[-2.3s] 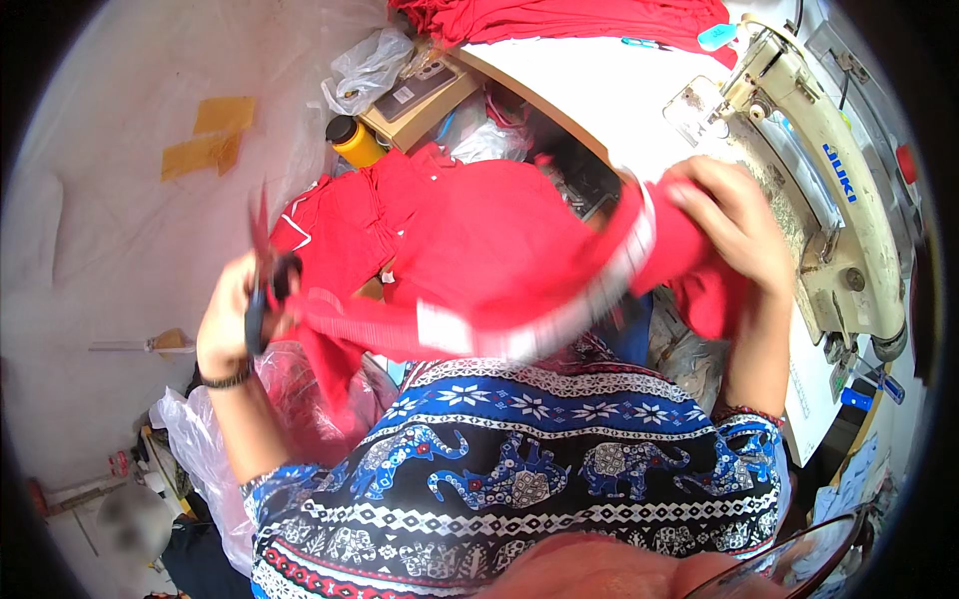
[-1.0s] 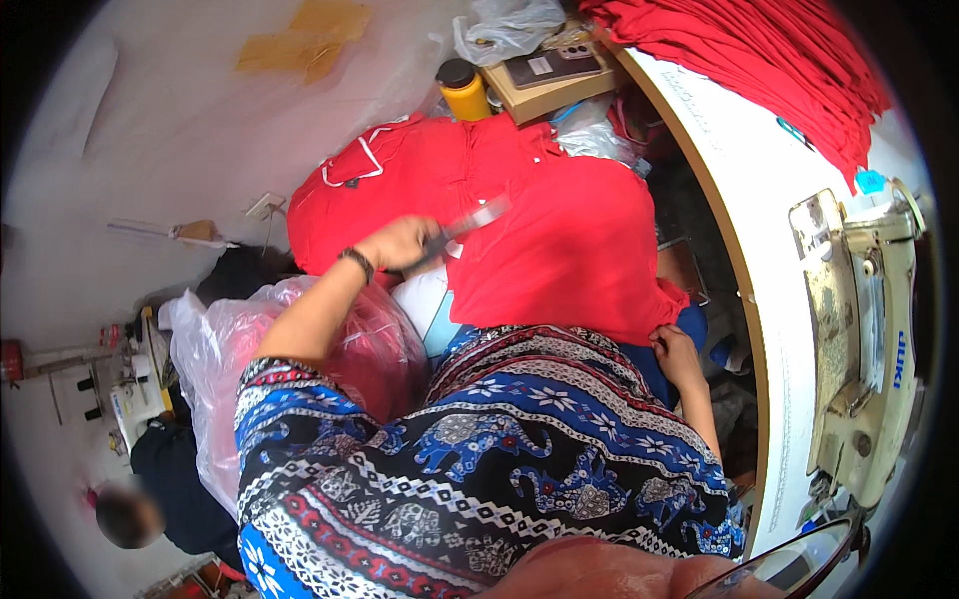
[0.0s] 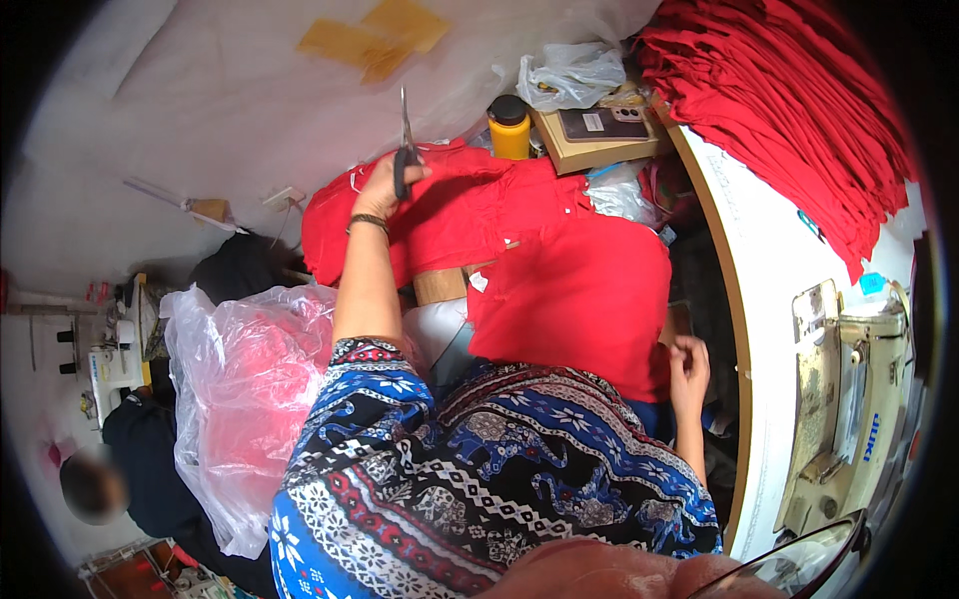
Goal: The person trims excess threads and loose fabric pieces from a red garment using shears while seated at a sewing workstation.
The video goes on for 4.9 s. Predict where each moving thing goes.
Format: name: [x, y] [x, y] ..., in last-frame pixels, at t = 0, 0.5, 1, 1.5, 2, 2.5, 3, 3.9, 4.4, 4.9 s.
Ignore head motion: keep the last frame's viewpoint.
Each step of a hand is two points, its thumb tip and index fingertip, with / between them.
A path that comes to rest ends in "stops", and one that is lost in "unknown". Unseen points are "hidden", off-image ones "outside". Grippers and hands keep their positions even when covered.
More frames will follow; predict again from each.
black-handled shears: [405, 147] [582, 211] [490, 126] [521, 320] [558, 199] [539, 207] [582, 256] [611, 266] [612, 281] [600, 274]
red shirt with white neck tape: [442, 207] [613, 296] [705, 254] [594, 306] [596, 313] [590, 312] [592, 335] [645, 360] [652, 365] [671, 362]
left hand: [427, 170]/[420, 166] [604, 280]/[592, 236] [504, 158]/[494, 142] [503, 354]/[504, 339] [559, 224]/[549, 210] [538, 224]/[528, 217] [573, 293]/[576, 277] [620, 314]/[617, 294] [612, 330]/[614, 309] [601, 328]/[604, 303]
right hand: [677, 352]/[678, 344] [665, 252]/[660, 249] [823, 243]/[816, 228] [656, 403]/[657, 383] [633, 304]/[635, 284] [593, 238]/[595, 219] [595, 344]/[602, 335] [621, 326]/[621, 320] [615, 336]/[616, 336] [624, 345]/[636, 342]

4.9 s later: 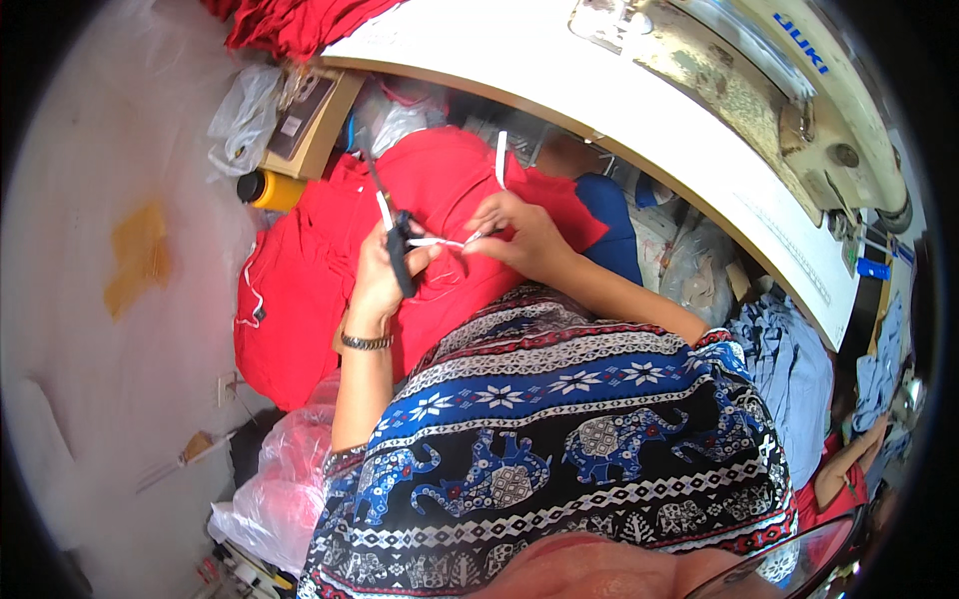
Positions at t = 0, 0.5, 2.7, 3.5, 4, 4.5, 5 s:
black-handled shears: [388, 220] [377, 235] [378, 236] [323, 222] [324, 220] [422, 191] [421, 191]
red shirt with white neck tape: [457, 240] [451, 229] [441, 249] [430, 259] [419, 252] [390, 279] [392, 271]
left hand: [439, 251]/[419, 232] [444, 291]/[423, 264] [446, 239]/[413, 228] [390, 224]/[367, 217] [391, 229]/[364, 221] [445, 225]/[424, 219] [450, 226]/[425, 214]
right hand: [473, 240]/[482, 225] [482, 186]/[480, 182] [473, 237]/[456, 222] [465, 257]/[458, 221] [499, 246]/[497, 221] [454, 271]/[426, 218] [464, 234]/[443, 212]

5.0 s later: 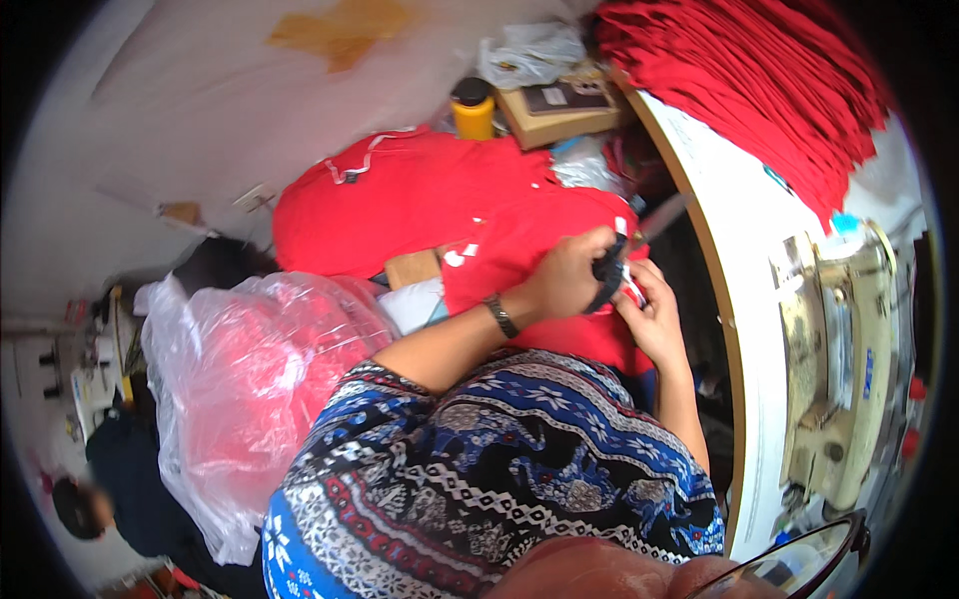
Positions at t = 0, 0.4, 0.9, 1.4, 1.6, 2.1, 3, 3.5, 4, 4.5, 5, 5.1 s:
black-handled shears: [629, 249] [608, 238] [606, 230] [615, 224] [571, 234] [563, 278] [545, 257] [504, 151] [519, 292] [482, 202] [460, 218] [454, 215]
red shirt with white neck tape: [547, 270] [598, 278] [605, 291] [601, 295] [603, 294] [604, 284] [597, 278] [588, 259] [576, 263] [553, 278] stops
left hand: [622, 286]/[616, 263] [621, 285]/[614, 261] [621, 278]/[615, 256] [617, 269]/[616, 245] [547, 257]/[543, 235] [526, 294]/[530, 275] [536, 288]/[534, 262] [511, 189]/[493, 177] [493, 310]/[500, 290] [473, 235]/[472, 232] [447, 242]/[442, 224] [448, 242]/[438, 226]
right hand: [616, 297]/[617, 272] [614, 298]/[621, 282] [620, 293]/[614, 285] [622, 285]/[614, 280] [637, 283]/[630, 274] [623, 280]/[616, 275] [644, 262]/[636, 252] [666, 275]/[667, 262] [635, 323]/[652, 316] [664, 379]/[670, 371] [668, 395]/[673, 385] [670, 392]/[674, 384]

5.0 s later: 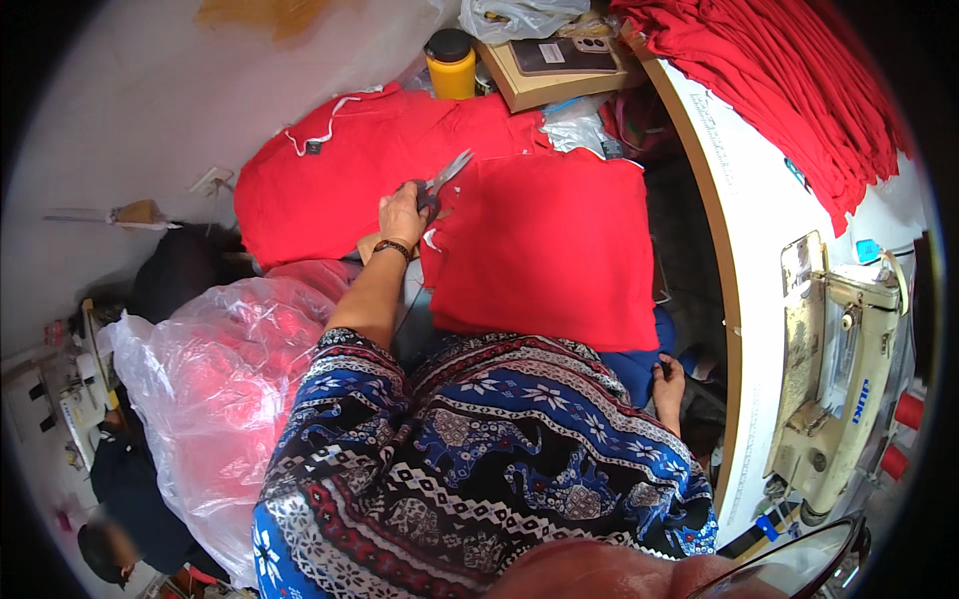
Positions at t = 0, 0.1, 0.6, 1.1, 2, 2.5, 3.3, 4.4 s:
black-handled shears: [437, 183] [431, 180] [401, 176] [443, 182] [526, 124] [592, 185] [469, 273] [521, 132]
red shirt with white neck tape: [345, 172] [345, 172] [345, 172] [345, 172] [377, 214] [448, 201] [601, 281] [548, 278]
left hand: [424, 209]/[417, 190] [426, 209]/[414, 193] [408, 197]/[393, 190] [430, 205]/[417, 190] [531, 154]/[524, 136] [561, 212]/[552, 191] [426, 332]/[430, 303] [520, 189]/[533, 161]
right hand: [657, 367]/[662, 357] [660, 364]/[664, 356] [663, 361]/[664, 359] [660, 356]/[660, 354] [588, 225]/[604, 154] [659, 181]/[652, 174] [691, 341]/[692, 332] [589, 253]/[582, 239]

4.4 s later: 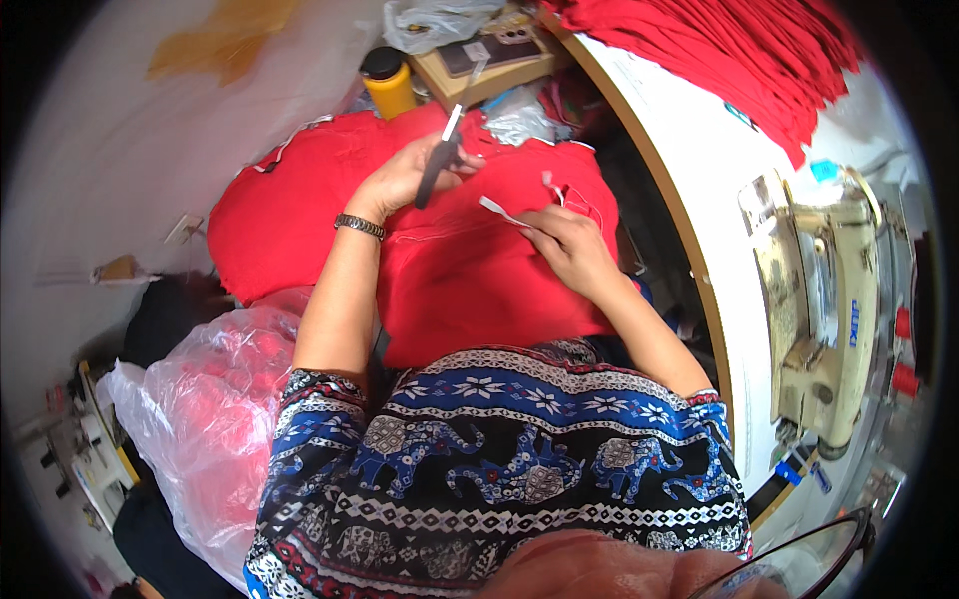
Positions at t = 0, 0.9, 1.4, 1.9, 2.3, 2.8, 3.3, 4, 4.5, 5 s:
black-handled shears: [448, 132] [561, 232] [561, 211] [545, 239] [542, 245] [531, 218] [550, 194] [430, 113] [494, 176] [505, 187]
red shirt with white neck tape: [487, 262] [527, 277] [533, 272] [541, 261] [534, 257] [531, 256] [529, 262] [516, 252] [534, 256] [524, 253]
left hand: [456, 185]/[464, 156] [557, 288]/[554, 257] [570, 264]/[565, 240] [552, 288]/[549, 265] [548, 285]/[541, 268] [545, 253]/[542, 230] [546, 229]/[537, 213] [503, 167]/[483, 141] [533, 231]/[522, 206] [533, 241]/[525, 211]
right hand: [531, 233]/[522, 221] [576, 263]/[579, 257] [568, 270]/[568, 261] [558, 289]/[558, 278] [552, 296]/[554, 283] [583, 202]/[582, 202] [565, 217]/[547, 220] [551, 275]/[564, 249] [592, 279]/[594, 267] [574, 263]/[577, 236]

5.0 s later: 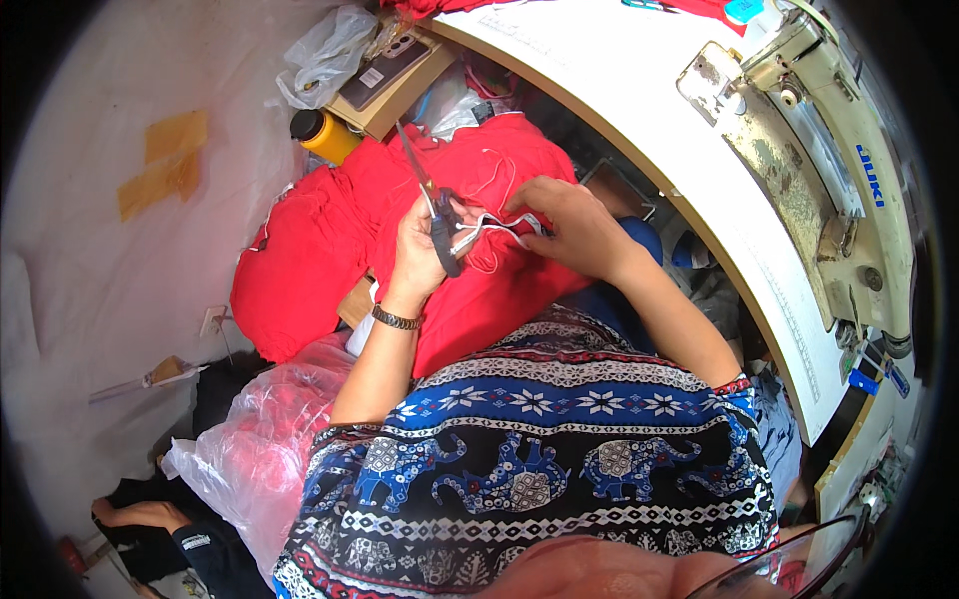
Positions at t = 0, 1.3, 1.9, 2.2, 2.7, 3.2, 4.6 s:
black-handled shears: [430, 195] [435, 193] [425, 231] [431, 231] [445, 234] [385, 191] [464, 183]
red shirt with white neck tape: [479, 247] [486, 247] [490, 244] [491, 245] [493, 248] [496, 244] [510, 245]
left hand: [478, 233]/[459, 208] [483, 229]/[458, 207] [477, 236]/[452, 218] [480, 233]/[457, 215] [470, 226]/[451, 214] [454, 211]/[425, 193] [498, 206]/[481, 191]
right hand: [527, 238]/[516, 210] [506, 234]/[501, 218] [501, 234]/[496, 224] [500, 232]/[491, 222] [498, 233]/[492, 221] [523, 234]/[527, 218] [537, 222]/[538, 213]

